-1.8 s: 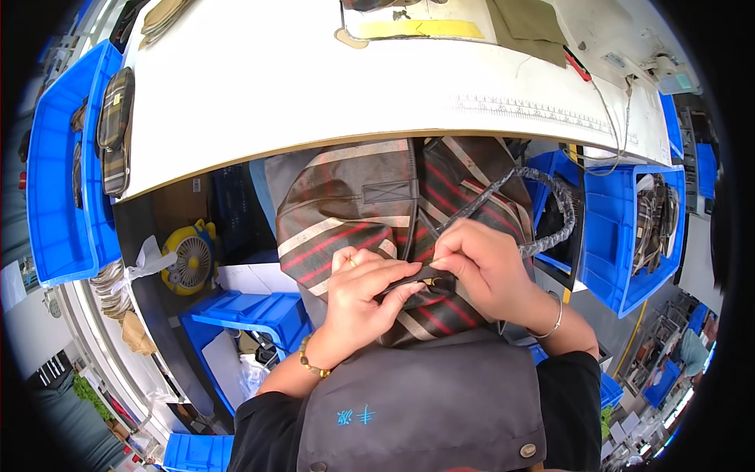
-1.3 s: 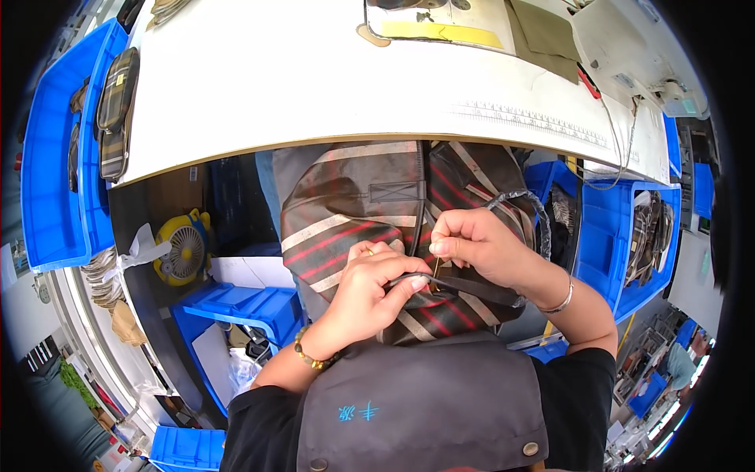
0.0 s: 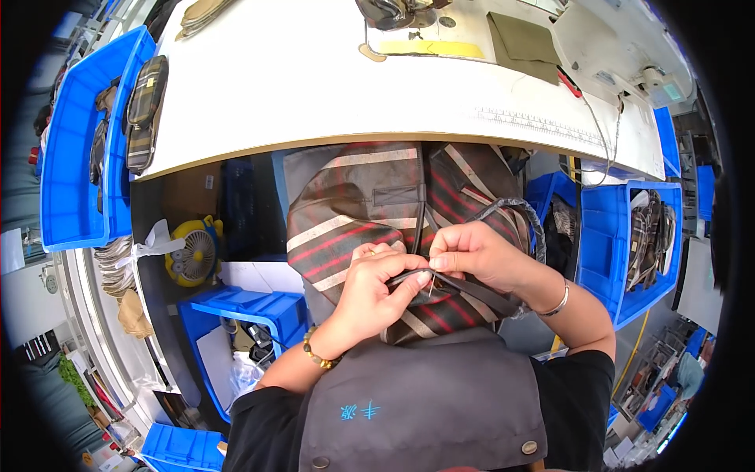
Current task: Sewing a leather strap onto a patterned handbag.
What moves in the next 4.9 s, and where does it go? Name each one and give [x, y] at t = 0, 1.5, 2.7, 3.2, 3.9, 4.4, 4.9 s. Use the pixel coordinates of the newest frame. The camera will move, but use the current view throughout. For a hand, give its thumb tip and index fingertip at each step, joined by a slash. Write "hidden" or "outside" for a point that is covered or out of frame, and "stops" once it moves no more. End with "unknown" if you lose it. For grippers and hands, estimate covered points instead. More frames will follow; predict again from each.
brown plaid handbag: [403, 234] [397, 227] [400, 215] [398, 218] [400, 226] stops
dark leather strap with plastic wrap: [519, 307] [525, 140] [526, 132] [532, 135] [522, 125] [521, 138] [519, 137]
sewing needle with thread: [432, 284] [429, 200] [423, 165] [426, 167] [457, 211] [453, 203] [448, 194]
left hand: [426, 277]/[425, 268] [421, 198]/[424, 191] [421, 163]/[421, 158] [418, 156]/[422, 156] [418, 192]/[423, 193] [413, 198]/[414, 188] [414, 211]/[410, 208]
right hand: [432, 259]/[437, 267] [439, 193]/[441, 166] [437, 157]/[451, 154] [441, 154]/[450, 149] [468, 210]/[464, 208] [527, 164]/[528, 164] [460, 191]/[460, 191]

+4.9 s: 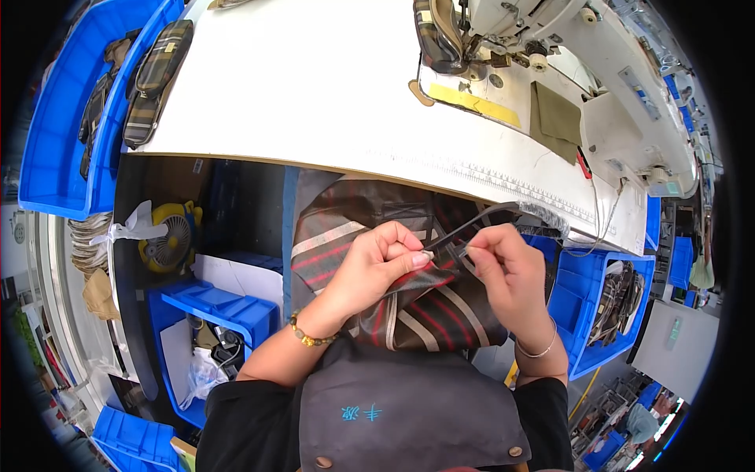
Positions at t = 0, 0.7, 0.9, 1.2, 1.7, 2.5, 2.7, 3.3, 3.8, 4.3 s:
sewing needle with thread: [462, 251] [435, 254] [437, 252] [437, 252] [437, 252] [444, 256] [444, 257] [438, 258] [440, 255] [445, 258]
right hand: [474, 251]/[474, 251] [452, 261]/[455, 256] [454, 261]/[456, 256] unknown

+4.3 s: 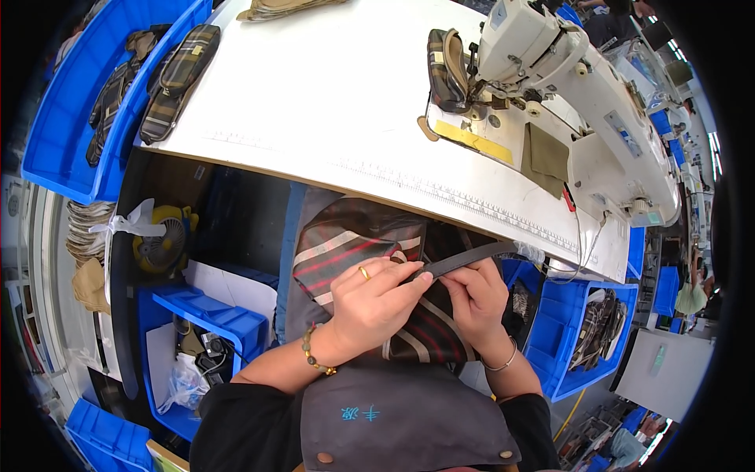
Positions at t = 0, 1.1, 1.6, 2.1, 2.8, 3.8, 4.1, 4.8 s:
brown plaid handbag: [396, 277] [399, 278] [398, 279] [402, 279] [415, 270] [419, 272] [416, 273] [411, 277]
dark leather strap with plastic wrap: [523, 249] [524, 249] [525, 252] [523, 236] stops
sewing needle with thread: [438, 278] [440, 277] [440, 258] [441, 238] [426, 200] [426, 207] [424, 208] [423, 221]
left hand: [417, 279]/[425, 275] [417, 278]/[426, 272] [420, 284]/[427, 278] [418, 242]/[425, 237] [413, 218]/[420, 210] [410, 223]/[421, 211] [413, 223]/[421, 215] [410, 226]/[411, 217]
right hand: [444, 275]/[447, 271] [444, 272]/[447, 269] [447, 274]/[447, 276] [453, 242]/[461, 230] [439, 199]/[443, 190] [429, 208]/[435, 205] [435, 208]/[437, 206] [434, 220]/[437, 217]

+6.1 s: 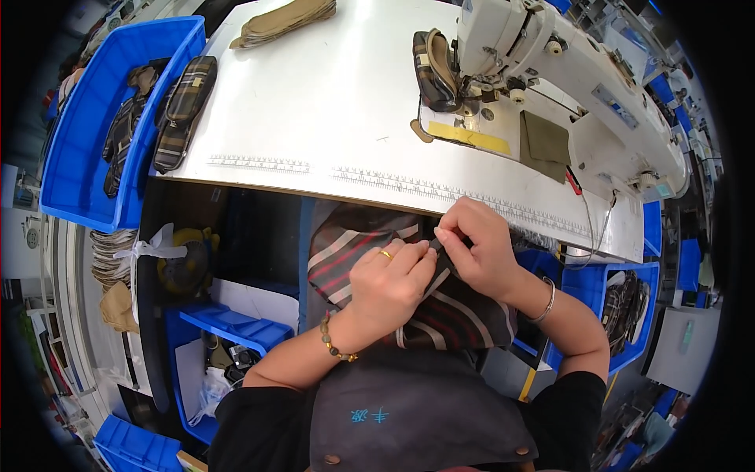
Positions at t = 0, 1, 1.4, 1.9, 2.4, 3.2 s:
dark leather strap with plastic wrap: [525, 236] [526, 237] [471, 230] [469, 232] [505, 223] [465, 229]
sewing needle with thread: [434, 235] [434, 241] [457, 204] [466, 184] [519, 206] [472, 239]
left hand: [426, 260]/[429, 256] [426, 260]/[428, 255] [428, 265]/[430, 262] [425, 266]/[428, 263] [428, 266]/[424, 239] [435, 267]/[437, 246]
right hand: [442, 250]/[447, 241] [438, 254]/[446, 248] [455, 206]/[459, 214] [475, 177]/[471, 190] [526, 172]/[519, 183] [477, 236]/[481, 237]

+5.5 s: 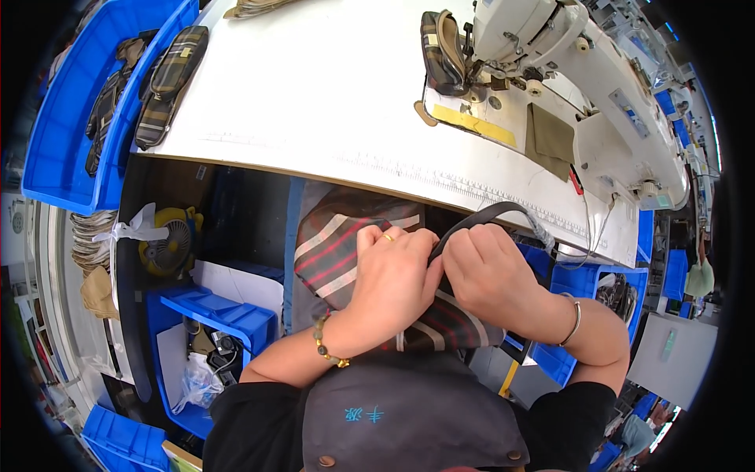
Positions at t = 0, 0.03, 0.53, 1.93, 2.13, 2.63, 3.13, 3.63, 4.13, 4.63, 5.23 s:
brown plaid handbag: [401, 271] [401, 272] [403, 272] [413, 287] [405, 289] [405, 286] [407, 289] [406, 285] [403, 288] [399, 291] [388, 290]
dark leather strap with plastic wrap: [519, 210] [521, 212] [494, 191] [486, 227] [478, 229] [475, 236] [488, 233] [515, 300] [516, 327] [520, 343] [520, 321]
left hand: [438, 259]/[430, 246] [438, 260]/[431, 246] [436, 247]/[423, 238] [369, 276]/[363, 270] [361, 283]/[356, 277] [353, 293]/[343, 283] [341, 294]/[330, 286] [373, 332]/[367, 319] [373, 349]/[377, 333] [367, 350]/[377, 333] [369, 342]/[375, 325]
right hand: [460, 263]/[465, 261] [459, 262]/[464, 261] [465, 250]/[462, 224] [435, 244]/[437, 237] [420, 248]/[419, 227] [422, 293]/[421, 282] [436, 319]/[435, 294] [447, 345]/[438, 330] [441, 352]/[435, 343] [423, 303]/[422, 292] [374, 281]/[371, 281]

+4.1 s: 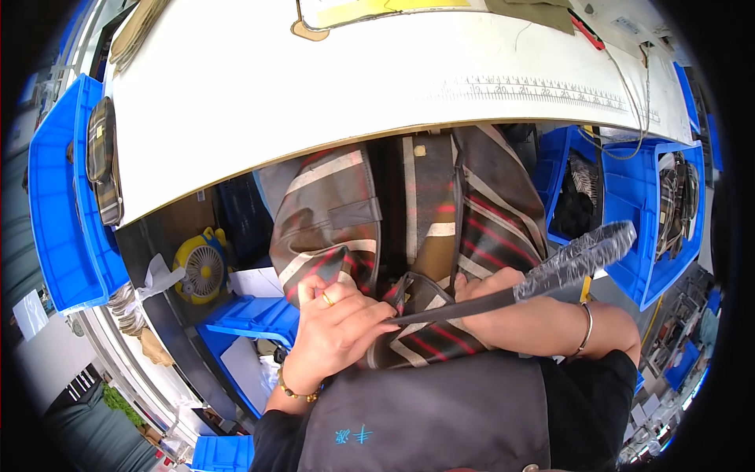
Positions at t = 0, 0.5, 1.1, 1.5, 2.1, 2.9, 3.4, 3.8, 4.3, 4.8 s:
brown plaid handbag: [407, 245] [404, 249] [398, 247] [389, 251] [382, 245] [373, 254] stops
dark leather strap with plastic wrap: [566, 262] [575, 284] [571, 253] [506, 122] [496, 111] [502, 119] [506, 118] stops
sewing needle with thread: hidden hidden hidden hidden [447, 295] [402, 250] [401, 246] [400, 249] stops
left hand: [392, 327]/[387, 312] [388, 328]/[388, 310] [388, 318]/[384, 300] [378, 285]/[364, 263] [384, 260]/[369, 240] [401, 262]/[378, 248] [404, 261]/[377, 247] [402, 261]/[379, 247] [407, 261]/[384, 245] [404, 257]/[383, 241]
right hand: [477, 311]/[467, 301] [432, 261]/[427, 247] [386, 238]/[383, 237] [398, 220]/[395, 217] [448, 277]/[451, 280] [406, 249]/[410, 244] [404, 244]/[409, 240] [404, 249]/[407, 244] [405, 249]/[405, 244] [408, 253]/[411, 246]

